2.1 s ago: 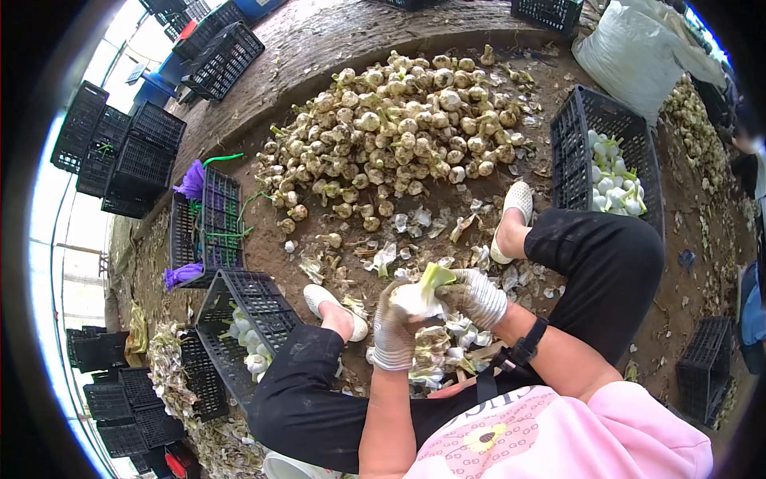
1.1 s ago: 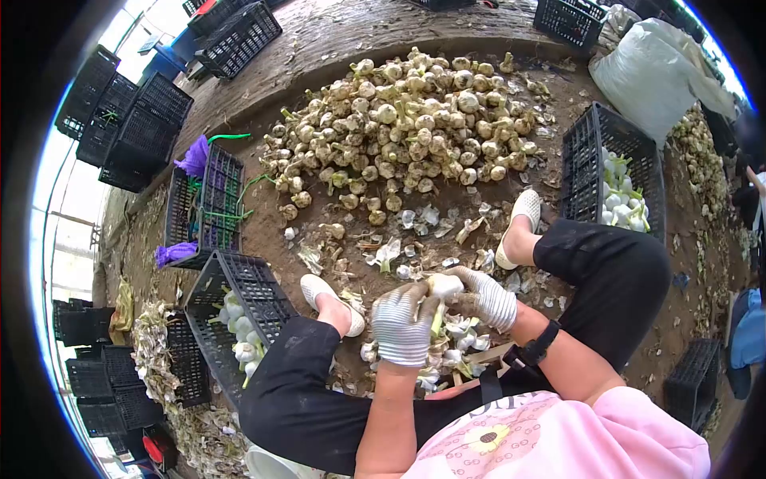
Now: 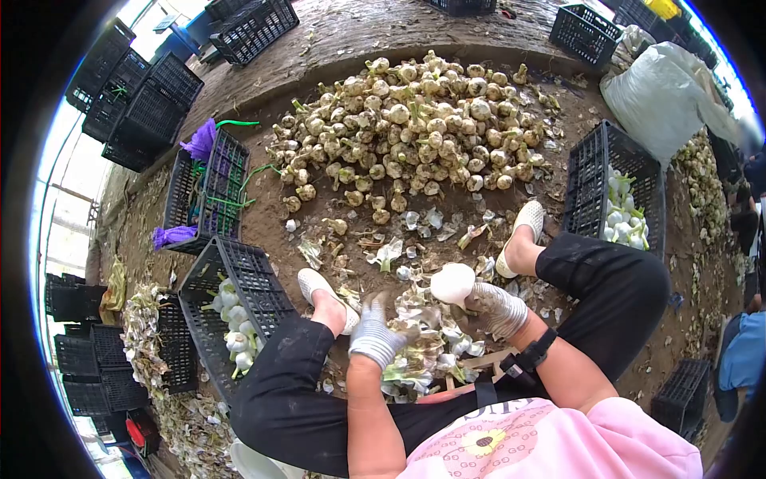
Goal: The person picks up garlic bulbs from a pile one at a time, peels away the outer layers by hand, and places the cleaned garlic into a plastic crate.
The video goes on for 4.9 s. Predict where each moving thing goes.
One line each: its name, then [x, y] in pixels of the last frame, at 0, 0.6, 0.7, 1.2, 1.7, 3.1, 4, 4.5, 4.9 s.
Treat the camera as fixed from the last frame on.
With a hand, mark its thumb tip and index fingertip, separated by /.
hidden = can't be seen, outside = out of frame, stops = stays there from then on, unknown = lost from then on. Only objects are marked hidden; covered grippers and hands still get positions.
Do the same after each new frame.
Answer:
garlic bulb: [452, 284] [265, 310] [228, 329] hidden hidden hidden hidden hidden hidden
garlic bulb: hidden hidden hidden [334, 172] [401, 222] [420, 319] [407, 312] [448, 308] [455, 314]
left hand: [406, 328]/[386, 295] [253, 310]/[262, 298] [230, 310]/[246, 294] [346, 181]/[331, 170] [395, 222]/[390, 218] [414, 312]/[414, 299] [375, 309]/[404, 287] [428, 306]/[426, 304] [432, 311]/[432, 311]
right hand: [466, 292]/[444, 290] [447, 293]/[437, 288] [446, 292]/[437, 288] [455, 268]/[449, 272] [454, 270]/[452, 260] [440, 325]/[430, 307] [445, 316]/[436, 286] [451, 324]/[441, 298] [475, 287]/[438, 297]

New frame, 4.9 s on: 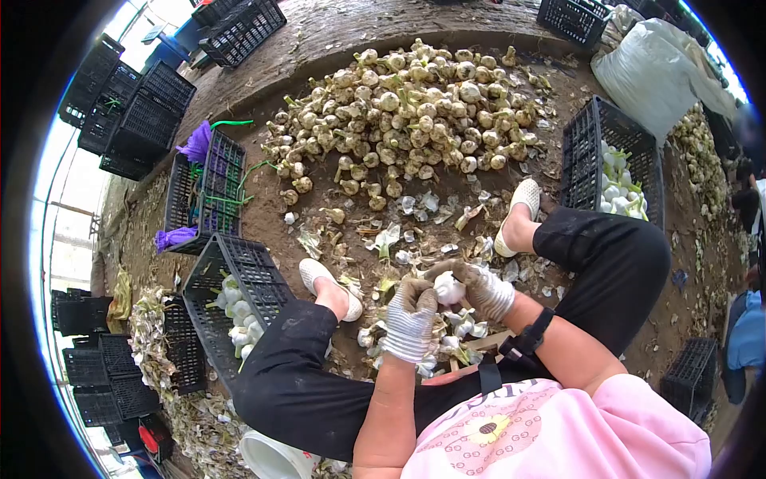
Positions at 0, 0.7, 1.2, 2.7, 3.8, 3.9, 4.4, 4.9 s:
garlic bulb: [449, 289] [635, 187] hidden hidden hidden hidden hidden hidden
garlic bulb: [345, 163] [345, 163] [346, 161] [518, 214] [445, 276] [451, 277] [430, 282] [433, 274]
left hand: [426, 288]/[426, 287] [422, 247]/[419, 241] [360, 168]/[351, 161] [468, 273]/[457, 253] [465, 287]/[441, 251] [470, 288]/[448, 253] [444, 281]/[436, 264] [418, 261]/[422, 255]
right hand: [466, 259]/[431, 273] [543, 201]/[506, 203] [469, 226]/[460, 236] [521, 203]/[514, 199] [458, 253]/[452, 250] [459, 253]/[453, 251] [453, 282]/[446, 267] [453, 265]/[450, 262]

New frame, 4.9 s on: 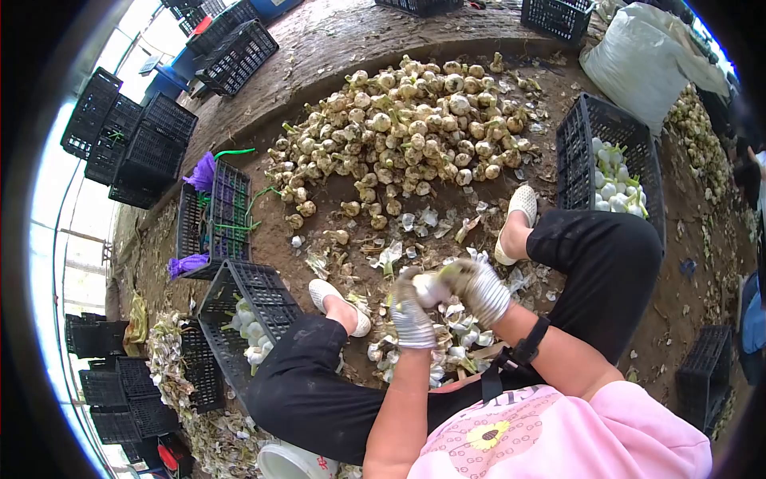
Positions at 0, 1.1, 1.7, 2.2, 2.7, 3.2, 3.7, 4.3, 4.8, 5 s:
garlic bulb: [429, 289] [442, 280] [443, 295] [462, 288] [485, 268] hidden hidden hidden hidden hidden
garlic bulb: [367, 195] [367, 195] [367, 195] [367, 195] [367, 195] [367, 195] [363, 195] [439, 287] [439, 294] [434, 297]
left hand: [410, 279]/[415, 272] [425, 290]/[419, 283] [421, 290]/[420, 288] [383, 290]/[388, 288] [445, 304]/[445, 293] [382, 227]/[364, 223] [368, 194]/[363, 193] [455, 304]/[424, 275] [443, 306]/[437, 274] [438, 310]/[429, 277]
right hand: [444, 280]/[441, 277] [444, 302]/[434, 273] [448, 305]/[433, 280] [476, 250]/[445, 279] [504, 235]/[475, 256] [458, 250]/[446, 260] [453, 254]/[449, 255] [449, 276]/[445, 271] [447, 279]/[438, 275] [443, 286]/[434, 281]

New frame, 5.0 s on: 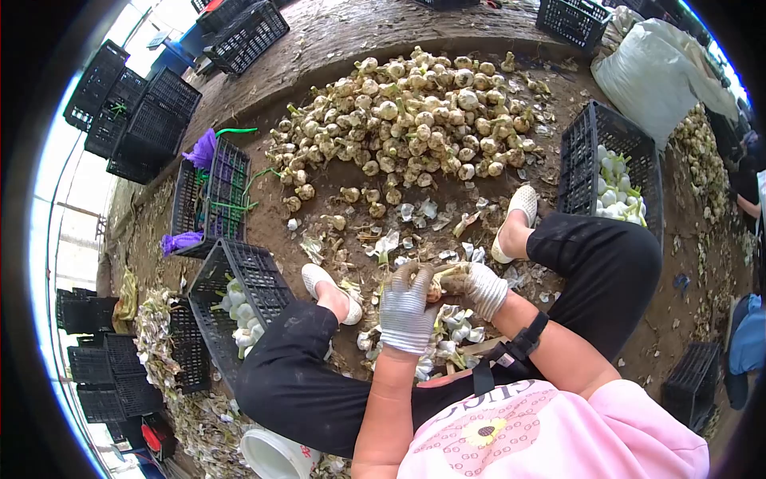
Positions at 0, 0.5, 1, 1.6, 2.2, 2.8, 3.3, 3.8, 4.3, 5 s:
garlic bulb: [432, 289] [433, 290] [377, 289] [430, 289] [444, 286] [452, 288] [618, 172] hidden hidden hidden
garlic bulb: [351, 194] [351, 194] [351, 194] [351, 194] [351, 194] [351, 194] [351, 194] [350, 192] [435, 233] [441, 279]
left hand: [435, 302]/[429, 268] [413, 288]/[417, 274] [344, 278]/[370, 267] [414, 290]/[413, 286] [363, 278]/[359, 272] [450, 279]/[443, 268] [400, 267]/[396, 265] [353, 196]/[345, 191] [425, 242]/[417, 228] [443, 294]/[436, 267]
right hand: [442, 278]/[433, 272] [443, 289]/[439, 279] [464, 257]/[457, 245] [435, 299]/[431, 278] [449, 303]/[430, 284] [455, 303]/[444, 279] [480, 260]/[462, 238] [452, 253]/[449, 248] [449, 249]/[451, 237] [449, 266]/[440, 263]

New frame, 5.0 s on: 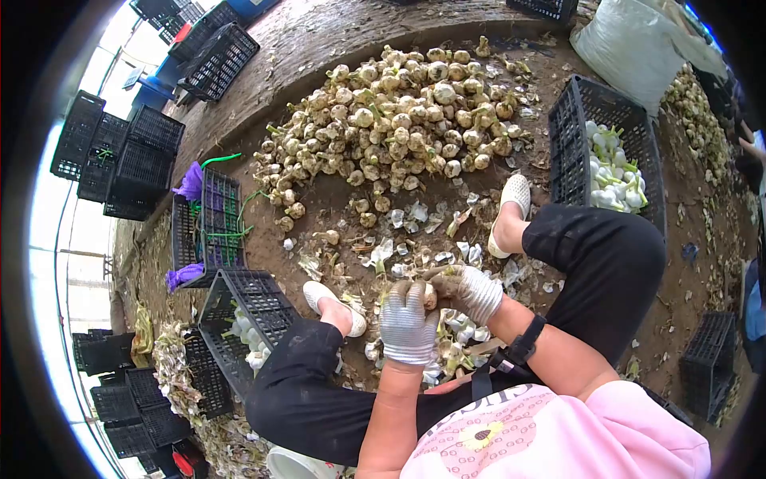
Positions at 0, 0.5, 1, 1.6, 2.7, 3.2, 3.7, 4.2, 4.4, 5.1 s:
garlic bulb: [425, 296] [415, 303] [404, 306] [363, 307] [430, 303] [503, 237] hidden hidden hidden hidden
garlic bulb: [361, 206] [361, 206] [361, 206] [361, 206] [361, 206] [361, 206] [361, 206] [362, 206] [412, 256] [425, 297]
left hand: [432, 307]/[419, 283] [426, 311]/[411, 290] [391, 297]/[403, 286] [344, 297]/[363, 283] [403, 305]/[401, 301] [416, 304]/[403, 292] [361, 226]/[350, 230] [365, 205]/[357, 198] [409, 253]/[400, 237] [429, 307]/[430, 285]
right hand: [434, 279]/[425, 276] [430, 287]/[425, 285] [424, 305]/[419, 295] [446, 276]/[437, 264] [440, 287]/[419, 287] [513, 213]/[478, 223] [450, 247]/[440, 254] [444, 251]/[440, 248] [437, 251]/[436, 246] [436, 277]/[427, 279]

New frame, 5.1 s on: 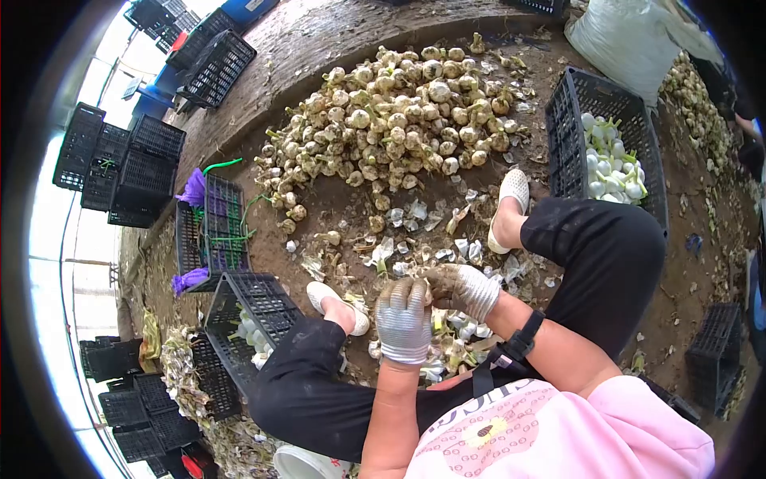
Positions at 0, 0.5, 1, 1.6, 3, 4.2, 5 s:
garlic bulb: [421, 293] [413, 304] [416, 300] [397, 296] [424, 294] hidden hidden
garlic bulb: hidden hidden hidden hidden hidden [368, 177] [427, 283]
left hand: [425, 303]/[425, 282] [425, 315]/[408, 292] [422, 310]/[407, 291] [378, 288]/[386, 279] [378, 300]/[379, 294] [373, 176]/[358, 175] [433, 292]/[416, 269]
right hand: [431, 273]/[422, 276] [422, 296]/[414, 290] [425, 294]/[422, 288] [431, 290]/[426, 281] [430, 303]/[416, 283] [448, 242]/[442, 248] [432, 267]/[426, 264]

